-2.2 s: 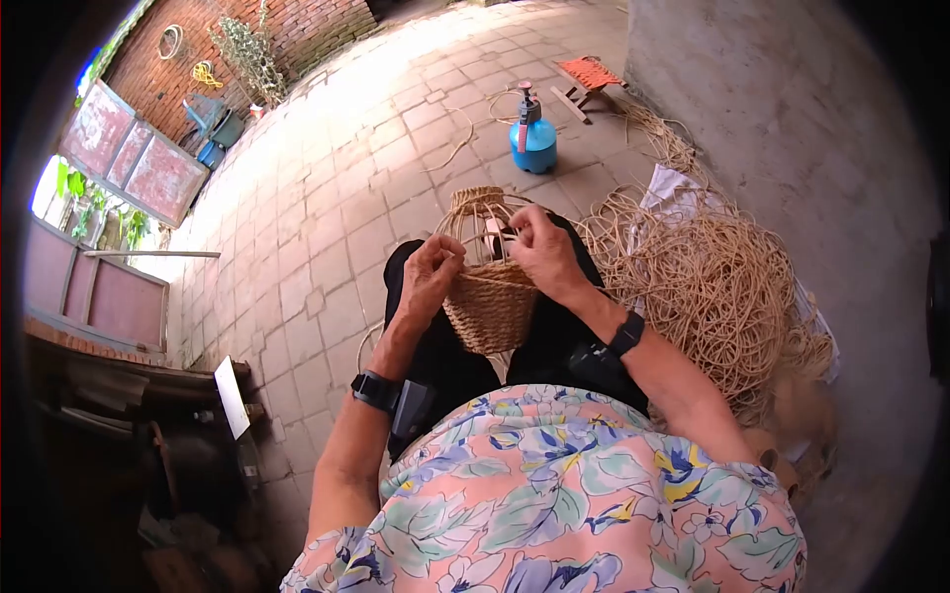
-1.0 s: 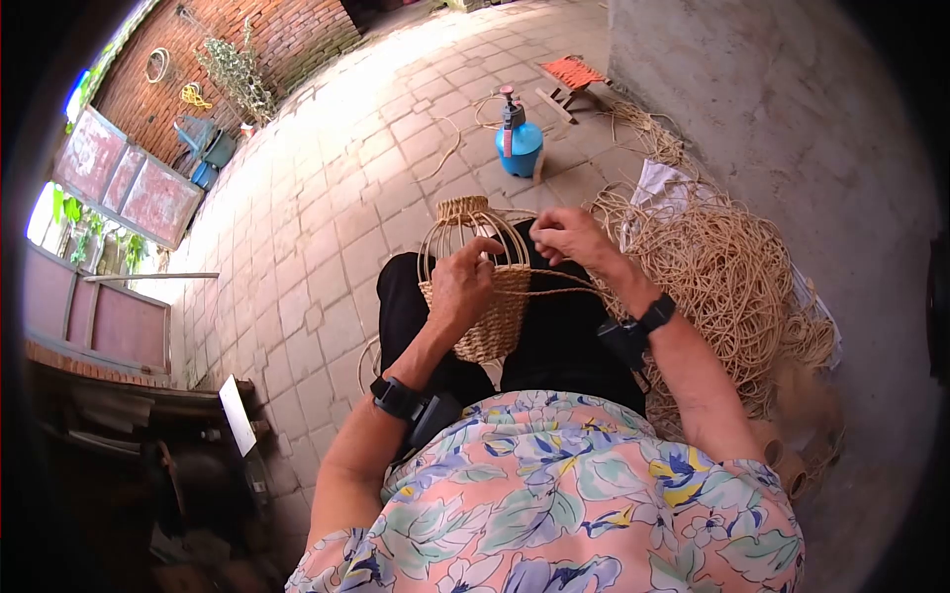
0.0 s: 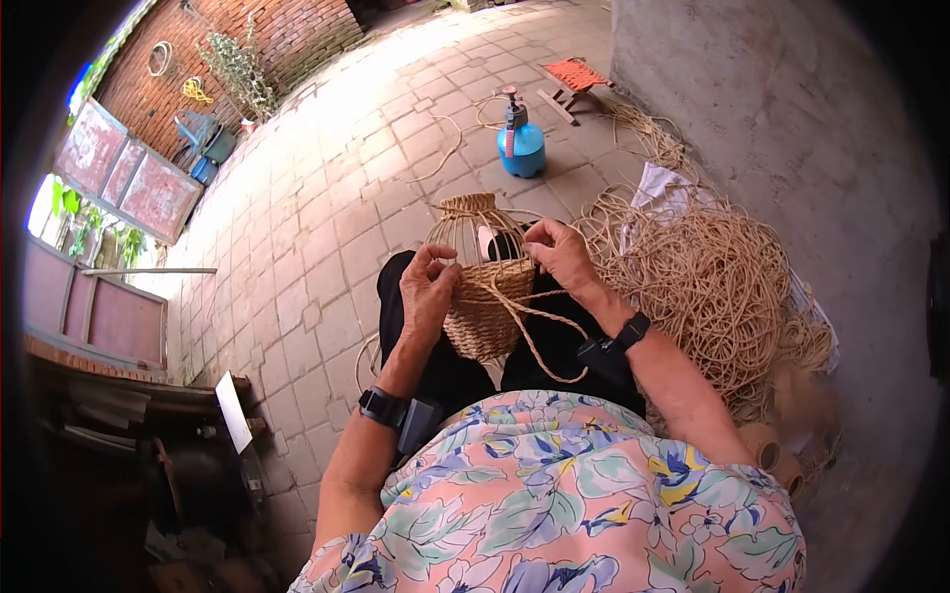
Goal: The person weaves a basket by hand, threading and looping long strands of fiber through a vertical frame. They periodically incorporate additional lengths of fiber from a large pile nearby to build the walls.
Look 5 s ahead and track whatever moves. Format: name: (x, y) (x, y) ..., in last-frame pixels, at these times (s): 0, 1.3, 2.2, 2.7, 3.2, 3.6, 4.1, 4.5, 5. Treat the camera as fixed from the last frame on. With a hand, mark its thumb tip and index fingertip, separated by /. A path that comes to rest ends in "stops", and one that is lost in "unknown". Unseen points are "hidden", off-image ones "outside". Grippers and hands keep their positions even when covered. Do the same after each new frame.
long fiber weaving strand: (522, 308) (569, 262) (534, 251) (538, 252) (529, 255) (527, 244) (497, 241) (543, 242) (513, 229)
left hand: (457, 266)/(453, 256) (421, 263)/(415, 259) (487, 282)/(488, 268) (462, 281)/(467, 267) (467, 250)/(477, 238) (502, 262)/(500, 262) (481, 267)/(482, 254) (498, 259)/(513, 243) (486, 262)/(491, 241)
right hand: (524, 247)/(526, 241) (662, 258)/(666, 267) (547, 241)/(532, 246) (525, 259)/(531, 272) (523, 262)/(531, 272) (528, 245)/(528, 242) (497, 251)/(502, 234) (543, 251)/(545, 251) (518, 243)/(524, 230)

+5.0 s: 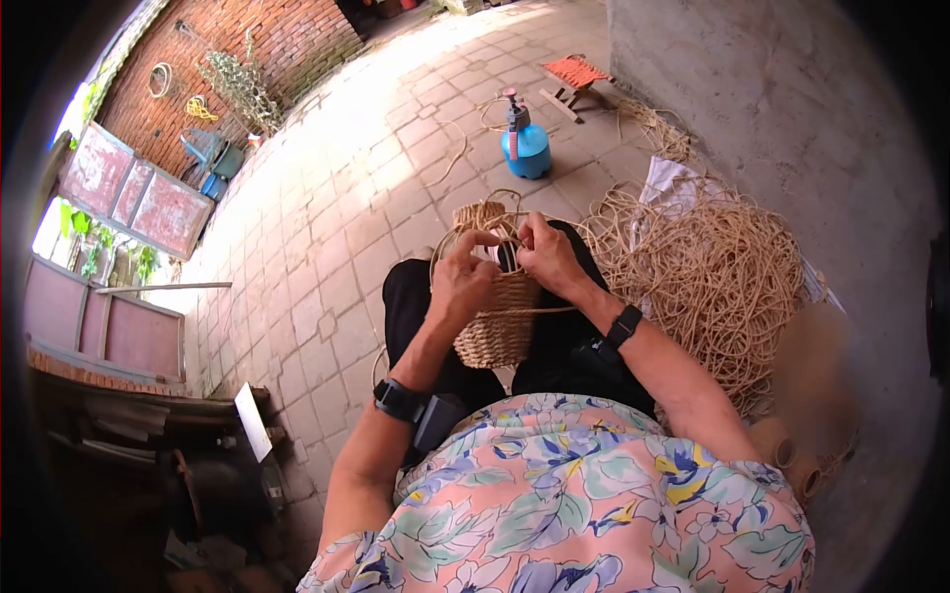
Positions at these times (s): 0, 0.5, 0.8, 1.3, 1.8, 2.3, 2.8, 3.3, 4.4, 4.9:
long fiber weaving strand: (515, 234) (534, 271) (581, 280) (558, 303) (521, 246) (503, 258) (501, 261) (498, 237) (491, 211) (508, 249)
left hand: (489, 269)/(493, 248) (467, 272)/(467, 257) (430, 264)/(425, 262) (403, 251)/(418, 272) (412, 257)/(423, 277) (432, 278)/(439, 285) (440, 279)/(444, 289) (441, 280)/(444, 289) (469, 273)/(469, 263) (461, 287)/(464, 273)
right hand: (521, 248)/(526, 235) (551, 263)/(556, 257) (668, 257)/(669, 270) (590, 311)/(574, 322) (547, 265)/(521, 267) (524, 282)/(515, 274) (525, 265)/(509, 266) (499, 246)/(496, 250) (482, 238)/(484, 239) (524, 262)/(526, 261)

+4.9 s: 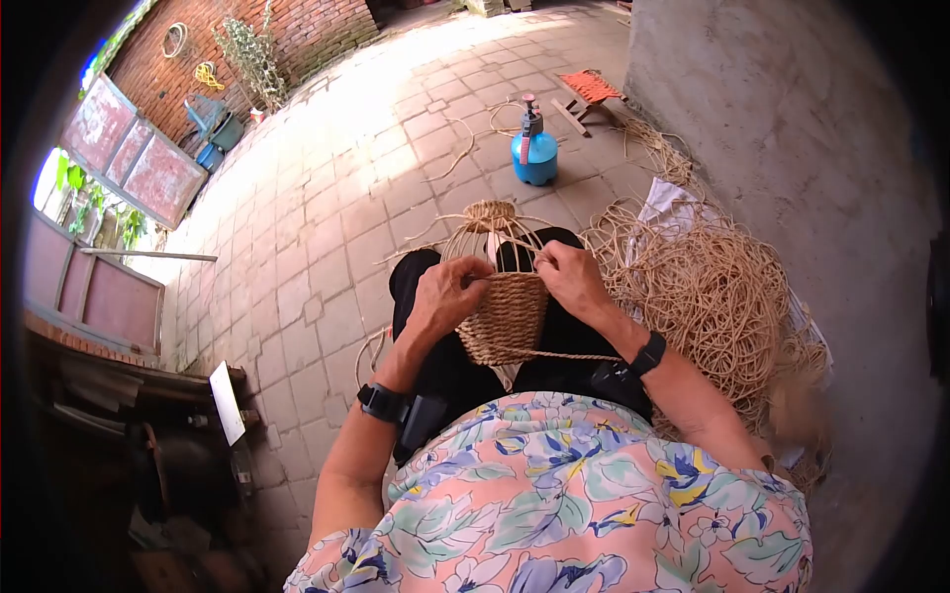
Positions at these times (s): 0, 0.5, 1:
right hand: (543, 262)/(544, 262) (533, 233)/(535, 231) (553, 258)/(553, 252)

